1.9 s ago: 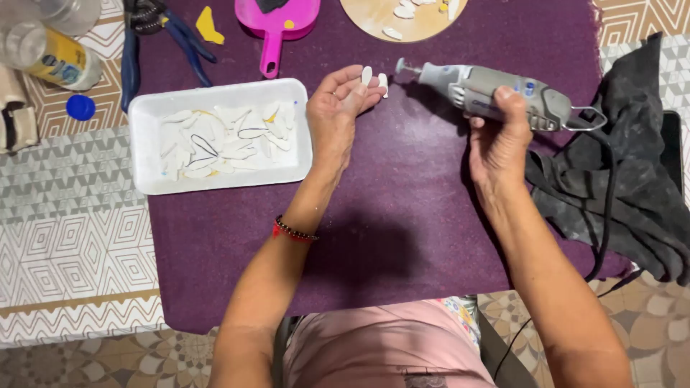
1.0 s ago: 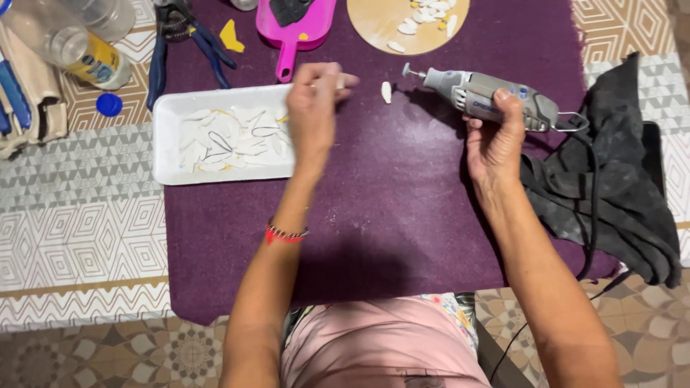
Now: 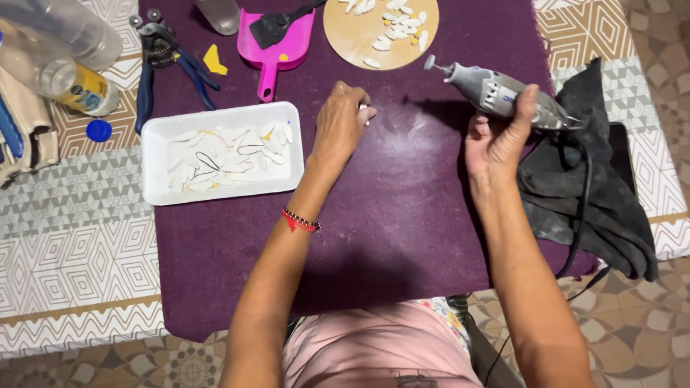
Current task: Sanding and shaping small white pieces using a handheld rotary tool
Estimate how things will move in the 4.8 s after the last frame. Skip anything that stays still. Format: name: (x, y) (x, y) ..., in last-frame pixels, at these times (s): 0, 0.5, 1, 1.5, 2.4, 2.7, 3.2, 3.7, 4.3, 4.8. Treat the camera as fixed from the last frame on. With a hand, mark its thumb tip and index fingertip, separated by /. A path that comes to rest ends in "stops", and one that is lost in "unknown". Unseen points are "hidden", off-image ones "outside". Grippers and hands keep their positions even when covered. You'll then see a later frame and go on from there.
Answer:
gray rotary tool: (505, 97) (480, 90) (464, 110) (458, 115) (453, 115) stops
white petal-shaped piece: (364, 112) (366, 131) (367, 125) (351, 115) stops
left hand: (372, 113)/(368, 104) (376, 141)/(375, 121) (366, 128)/(365, 115) (351, 116)/(346, 104) (351, 113)/(349, 105) stops
right hand: (531, 84)/(510, 89) (468, 98)/(478, 91) (468, 98)/(465, 102) (460, 111)/(456, 107) (447, 113)/(454, 108) (447, 113)/(453, 109) (447, 114)/(452, 111) (450, 117)/(444, 115) stops

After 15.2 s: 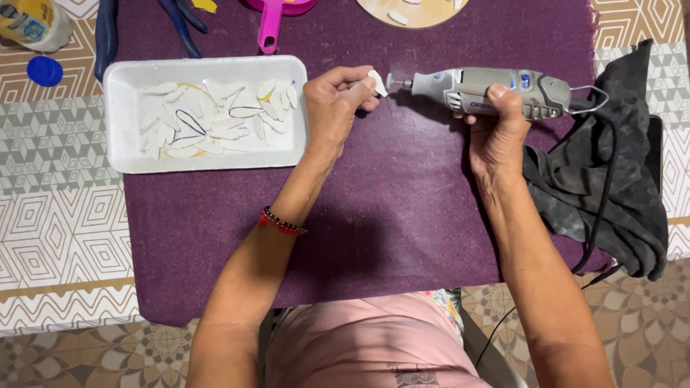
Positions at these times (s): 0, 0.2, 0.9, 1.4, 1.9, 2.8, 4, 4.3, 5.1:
gray rotary tool: (493, 92) (495, 91) (493, 91) (499, 87) (492, 90) (506, 82) (478, 96) (477, 98) (472, 98)
left hand: (374, 79)/(374, 70) (371, 79)/(371, 71) (371, 73)/(368, 70) (381, 84)/(376, 78) (377, 83)/(372, 79) (373, 79)/(367, 79) stops
right hand: (495, 91)/(485, 89) (499, 89)/(486, 90) (495, 90)/(480, 89) (502, 81)/(491, 81) (492, 87)/(489, 85) (493, 88)/(490, 89) (455, 103)/(477, 96) stops

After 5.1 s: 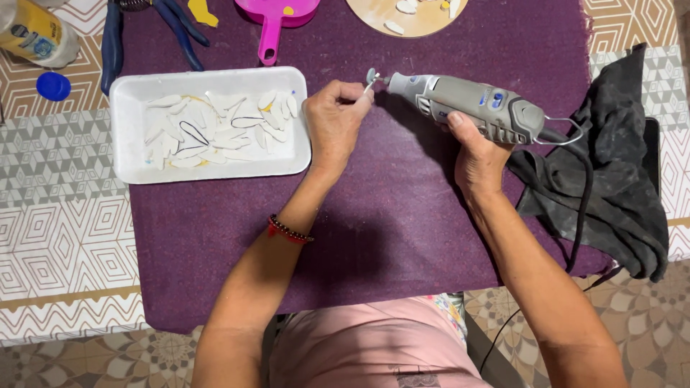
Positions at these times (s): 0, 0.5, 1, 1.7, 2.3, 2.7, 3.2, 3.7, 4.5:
gray rotary tool: (468, 106) (476, 101) (474, 102) (475, 102) (479, 100) (478, 100) (470, 105) (486, 94) (500, 94)
left hand: (368, 93)/(364, 91) (367, 93)/(364, 91) (366, 92)/(363, 91) (367, 93)/(363, 91) (366, 93)/(363, 92) (366, 92)/(363, 92) (366, 92)/(363, 91) (367, 90)/(363, 91) (376, 90)/(380, 78)
right hand: (446, 110)/(474, 96) (453, 110)/(480, 97) (452, 107)/(474, 100) (452, 110)/(478, 98) (456, 105)/(479, 96) (453, 106)/(478, 95) (446, 113)/(475, 98) (469, 95)/(493, 91) (497, 91)/(494, 93)

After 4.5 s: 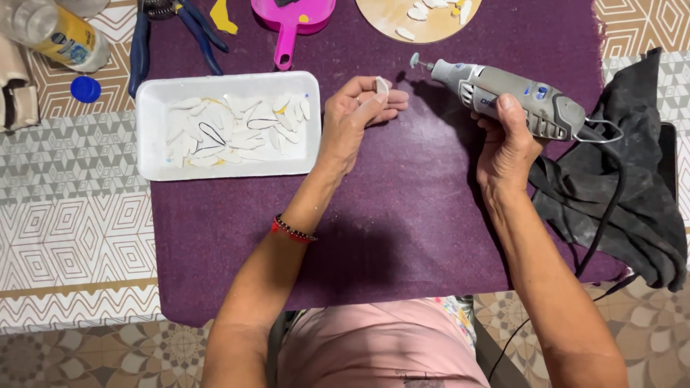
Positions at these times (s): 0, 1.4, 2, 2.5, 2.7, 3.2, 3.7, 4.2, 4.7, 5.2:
gray rotary tool: (509, 98) (507, 101) (501, 106) (499, 105) (492, 110) (491, 112) (483, 114) stops
left hand: (386, 94)/(390, 83) (390, 99)/(373, 76) (391, 96)/(384, 90) (384, 96)/(383, 91) (383, 97)/(382, 94) stops
right hand: (505, 96)/(503, 98) (506, 99)/(505, 97) (498, 110)/(517, 84) (497, 108)/(503, 99) (487, 113)/(497, 98) (484, 113)/(495, 101) (476, 119)/(490, 103) stops

